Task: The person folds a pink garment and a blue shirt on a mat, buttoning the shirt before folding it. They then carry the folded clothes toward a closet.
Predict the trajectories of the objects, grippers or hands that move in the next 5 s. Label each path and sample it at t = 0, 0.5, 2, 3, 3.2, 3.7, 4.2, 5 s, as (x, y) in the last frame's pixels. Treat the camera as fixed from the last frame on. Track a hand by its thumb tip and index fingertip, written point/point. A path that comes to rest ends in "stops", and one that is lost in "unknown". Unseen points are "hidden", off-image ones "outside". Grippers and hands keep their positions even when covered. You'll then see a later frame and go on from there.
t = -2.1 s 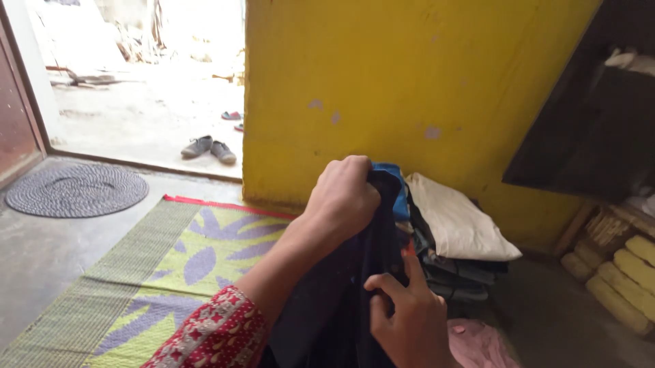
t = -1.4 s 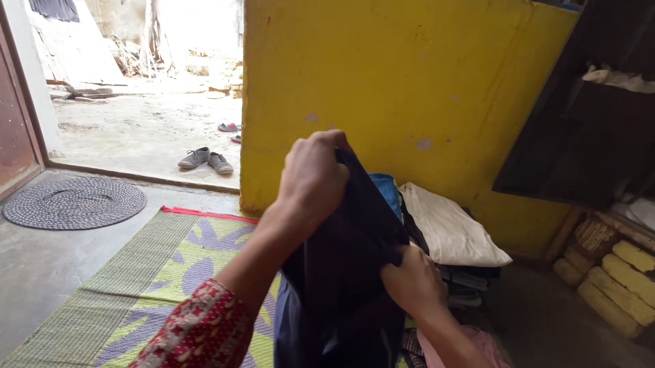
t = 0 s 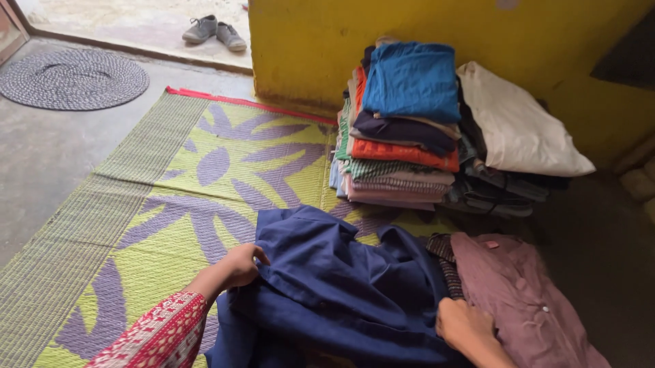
navy blue button-up shirt: (338, 291) (329, 269) stops
left hand: (252, 269)/(266, 261) (310, 299)/(315, 291) (319, 296)/(317, 285) (320, 297)/(319, 307) (321, 306)/(322, 311) (326, 304)/(323, 310) (330, 304)/(326, 309) (329, 296)/(328, 299)
right hand: (444, 325)/(445, 325) (332, 291)/(325, 291) (329, 284)/(329, 277) (329, 292)/(329, 290) (332, 291)/(330, 291) (337, 289)/(333, 289) (338, 292)/(335, 293) (335, 288)/(332, 288)

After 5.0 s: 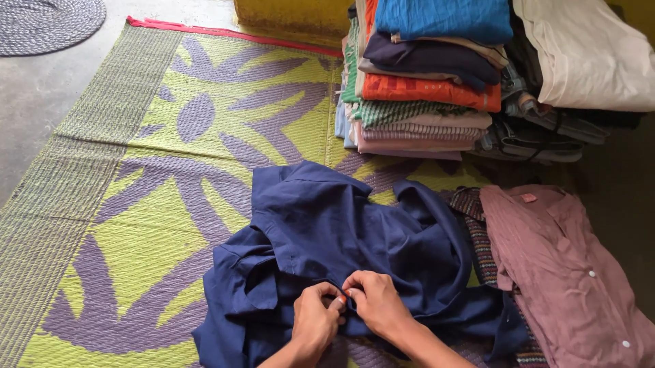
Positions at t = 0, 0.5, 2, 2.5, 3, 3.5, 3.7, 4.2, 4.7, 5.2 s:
left hand: (343, 296)/(343, 299) (347, 298)/(343, 301) (349, 299)/(344, 300) (344, 297)/(349, 300) (294, 264)/(297, 264) (276, 250)/(260, 242) (307, 290)/(274, 285) (345, 338)/(344, 350) (357, 332)/(353, 339) (359, 328)/(356, 328)
right hand: (351, 288)/(347, 287) (348, 290)/(349, 291) (356, 294)/(357, 295) (358, 295)/(356, 298) (385, 312)/(386, 292) (398, 356)/(395, 343) (399, 354)/(412, 349) (366, 298)/(369, 293) (368, 303)/(370, 300) (369, 320)/(370, 313)

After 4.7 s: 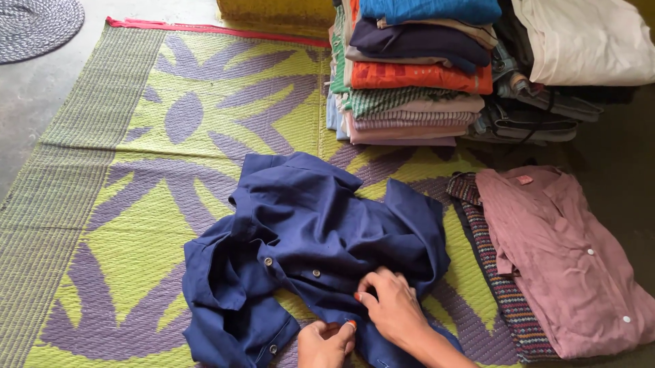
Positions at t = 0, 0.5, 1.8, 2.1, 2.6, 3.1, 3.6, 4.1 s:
left hand: (353, 325)/(349, 332) (354, 320)/(352, 320) (358, 320)/(358, 321) (352, 317)/(351, 318) stops
right hand: (361, 295)/(363, 292) (362, 312)/(362, 305) (366, 310)/(364, 303) (365, 313)/(365, 308) (365, 311)/(366, 309) (365, 311)/(363, 304) (363, 308)/(366, 311) (364, 309)/(366, 312)

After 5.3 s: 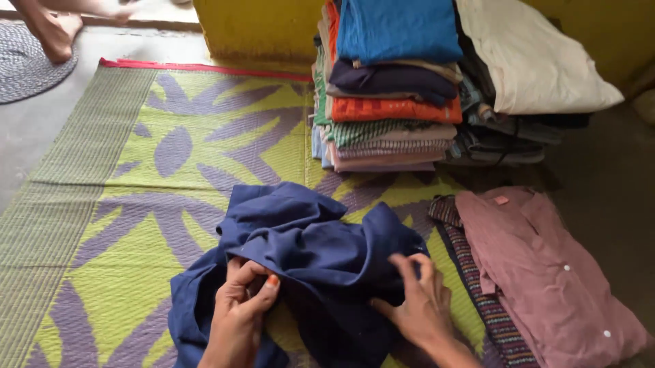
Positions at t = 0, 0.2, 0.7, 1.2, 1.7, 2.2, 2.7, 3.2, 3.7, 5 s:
navy blue button-up shirt: (307, 276) (305, 274) (316, 270) (313, 283) (307, 285) (312, 286) (315, 281) (315, 275) (319, 269) (317, 295)
left hand: (274, 282)/(272, 280) (231, 265)/(228, 261) (273, 275)/(261, 258) (294, 318)/(286, 315) (319, 319)/(320, 318) (316, 316)/(313, 308) (332, 319)/(322, 309) (342, 327)/(334, 319) (350, 318)/(336, 310) (350, 319)/(336, 308)
right hand: (382, 299)/(399, 261) (402, 304)/(406, 295) (432, 337)/(436, 329) (353, 295)/(355, 285) (342, 305)/(346, 305) (369, 267)/(361, 271) (404, 281)/(404, 272) (370, 291)/(374, 291) (364, 313)/(367, 308) (359, 316)/(364, 315)

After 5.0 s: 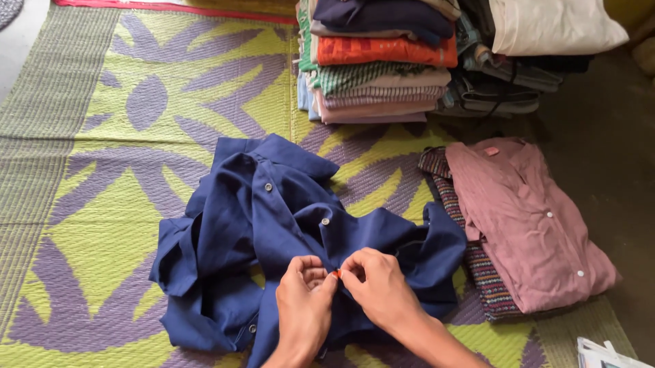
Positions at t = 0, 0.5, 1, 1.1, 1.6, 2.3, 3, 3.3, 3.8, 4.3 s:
left hand: (334, 273)/(320, 263) (335, 272)/(326, 259) (333, 266)/(321, 258) (334, 269)/(319, 260) (331, 272)/(318, 267) (332, 270)/(320, 269) (336, 273)/(318, 252) (341, 273)/(318, 254) (343, 273)/(329, 268) (339, 273)/(334, 276)

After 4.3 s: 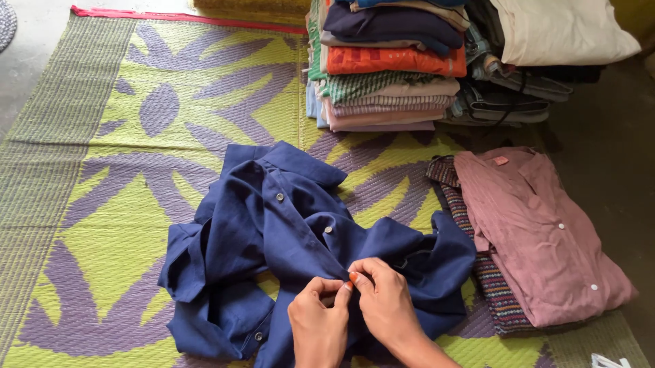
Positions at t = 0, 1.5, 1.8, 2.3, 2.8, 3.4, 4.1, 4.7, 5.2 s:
navy blue button-up shirt: (307, 257) (307, 254) (307, 246) (314, 244) (312, 248) (316, 244) (274, 230) (312, 164) (331, 213)
left hand: (347, 284)/(341, 288) (295, 257)/(288, 257) (307, 283)/(303, 259) (299, 225)/(278, 195) (236, 194)/(227, 190) (336, 319)/(330, 307) (205, 273)/(182, 261) (131, 228)/(112, 186) (257, 224)/(238, 194)
right hand: (357, 273)/(355, 271) (378, 265)/(382, 248) (404, 303)/(402, 292) (392, 282)/(404, 278) (404, 303)/(402, 235) (439, 316)/(433, 294) (291, 180)/(304, 156) (466, 133)/(468, 121) (416, 168)/(417, 166)

